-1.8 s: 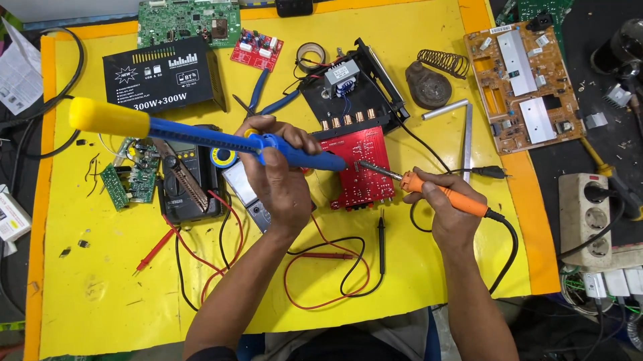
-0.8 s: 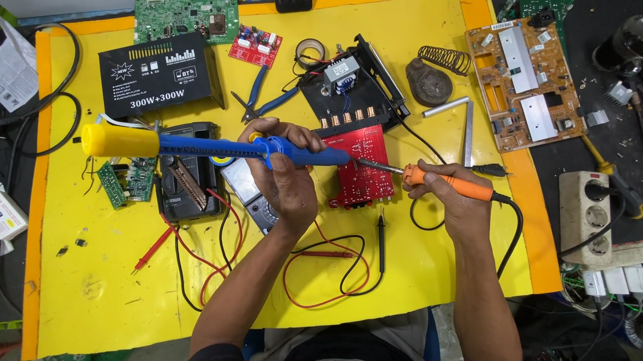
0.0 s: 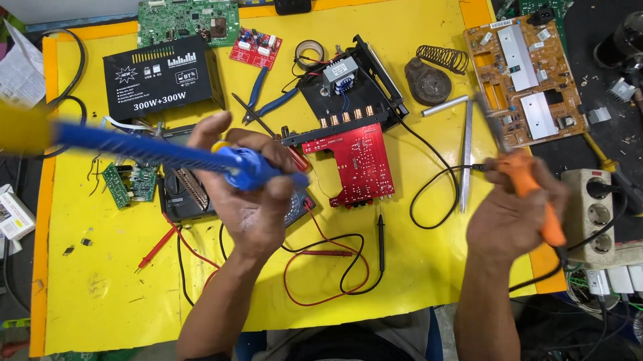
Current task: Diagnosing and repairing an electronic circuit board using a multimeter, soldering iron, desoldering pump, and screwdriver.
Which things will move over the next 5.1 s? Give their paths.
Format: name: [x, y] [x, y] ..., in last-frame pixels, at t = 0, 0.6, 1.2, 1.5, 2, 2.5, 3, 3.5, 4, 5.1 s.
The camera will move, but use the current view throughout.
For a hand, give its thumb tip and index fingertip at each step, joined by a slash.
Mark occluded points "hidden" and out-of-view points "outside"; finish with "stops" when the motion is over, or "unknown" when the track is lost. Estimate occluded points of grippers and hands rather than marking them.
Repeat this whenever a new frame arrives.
blue and yellow desoldering pump: [206, 161] [337, 251] [239, 169] [247, 175] [249, 182] [261, 181] [104, 165] [234, 138] [252, 138] [252, 138]
orange soldering iron: [520, 172] [406, 224] [430, 191] [427, 192] [425, 187] [425, 188] [552, 151] [536, 117] [511, 101] [484, 87]
left hand: [294, 175]/[252, 130] [363, 262]/[369, 245] [271, 178]/[268, 139] [284, 186]/[280, 145] [284, 193]/[280, 149] [298, 191]/[288, 148] [135, 150]/[114, 127] [248, 139]/[224, 110] [336, 183]/[325, 143] [358, 169]/[324, 145]
right hand: [532, 195]/[527, 170] [421, 254]/[417, 214] [431, 188]/[429, 181] [426, 188]/[426, 185] [426, 184]/[425, 180] [423, 187]/[420, 179] [566, 156]/[563, 152] [550, 117]/[547, 125] [517, 92]/[512, 98] [459, 171]/[466, 168]

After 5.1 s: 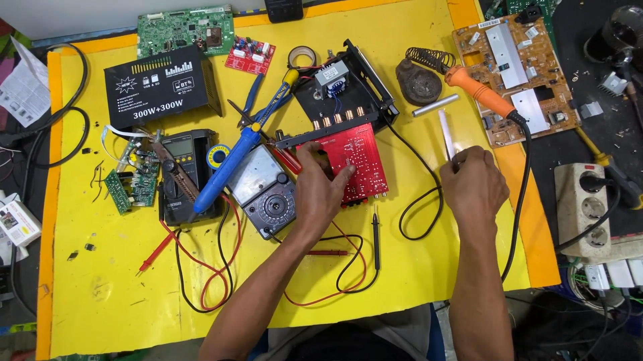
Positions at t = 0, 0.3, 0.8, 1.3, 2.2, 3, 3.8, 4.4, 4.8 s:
red amplifier circuit board with black front panel: [350, 157] [349, 157] [345, 157] [347, 155] [339, 157] [344, 156] [324, 155] [287, 148] [285, 145]
long metal tweezers: [450, 148] [425, 155] [420, 131] [397, 149] [379, 150] [390, 158] [378, 170] [433, 181] [394, 158]
left hand: [350, 168]/[317, 146] [337, 169]/[315, 146] [334, 173]/[319, 153] [336, 175]/[321, 157] [340, 172]/[316, 151] [339, 171]/[324, 148] [314, 167]/[327, 155] [278, 179]/[281, 148] [278, 184]/[278, 152]
right hand: [452, 168]/[460, 165] [433, 168]/[438, 165] [393, 155]/[413, 132] [369, 166]/[376, 160] [362, 168]/[366, 163] [369, 172]/[374, 170] [364, 170]/[363, 162] [424, 177]/[430, 158] [400, 184]/[382, 164]

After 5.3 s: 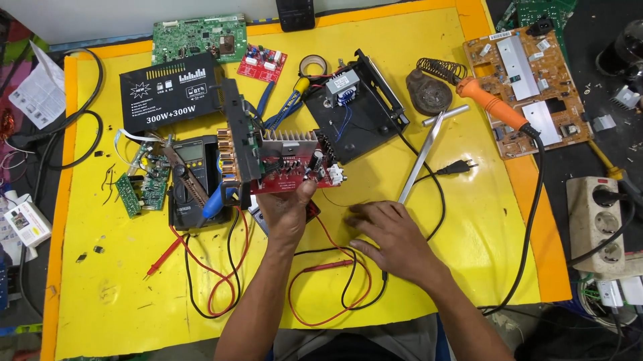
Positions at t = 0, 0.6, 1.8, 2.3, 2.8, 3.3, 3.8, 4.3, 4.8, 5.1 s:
red amplifier circuit board with black front panel: [276, 158] [247, 166] [332, 158] [346, 153] [355, 153] stops
red-handled screwdriver: hidden hidden [403, 203] [421, 177] [433, 227] [431, 242] [395, 196] [393, 196] [394, 192] [394, 190]
left hand: [311, 187]/[274, 155] [301, 184]/[268, 167] [367, 213]/[353, 203] [330, 175]/[332, 158] [350, 150]/[341, 144] [350, 147]/[344, 124] [345, 151]/[344, 127] stops
right hand: [347, 240]/[349, 226] [305, 180]/[311, 175] [382, 157]/[382, 159] [398, 144]/[406, 129] [484, 235]/[490, 224] [445, 263]/[444, 243] [401, 218]/[406, 202] [398, 216]/[402, 201] [414, 203]/[401, 199] [403, 210]/[405, 191]

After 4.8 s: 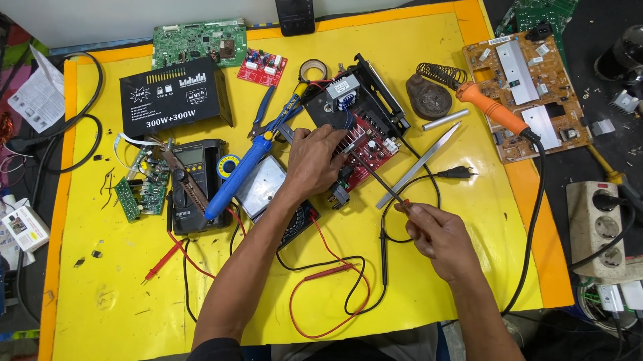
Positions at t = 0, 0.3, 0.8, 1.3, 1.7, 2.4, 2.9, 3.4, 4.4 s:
red-handled screwdriver: [396, 196] [396, 194] [393, 193] [401, 195] [401, 197] [412, 192] [407, 190] [429, 193] [443, 200]
left hand: [346, 155]/[346, 134] [345, 155]/[345, 134] [345, 155]/[344, 132] [340, 155]/[363, 123] [342, 153]/[362, 142] [345, 155]/[360, 145] [349, 150]/[362, 138] [313, 126]/[320, 105] [299, 123]/[307, 106]
right hand: [415, 207]/[402, 203] [404, 214]/[406, 194] [394, 204]/[400, 190] [387, 188]/[397, 189] [378, 181]/[389, 186] [376, 169]/[390, 175] [374, 172]/[391, 172] [399, 174]/[414, 169] [347, 151]/[359, 142]

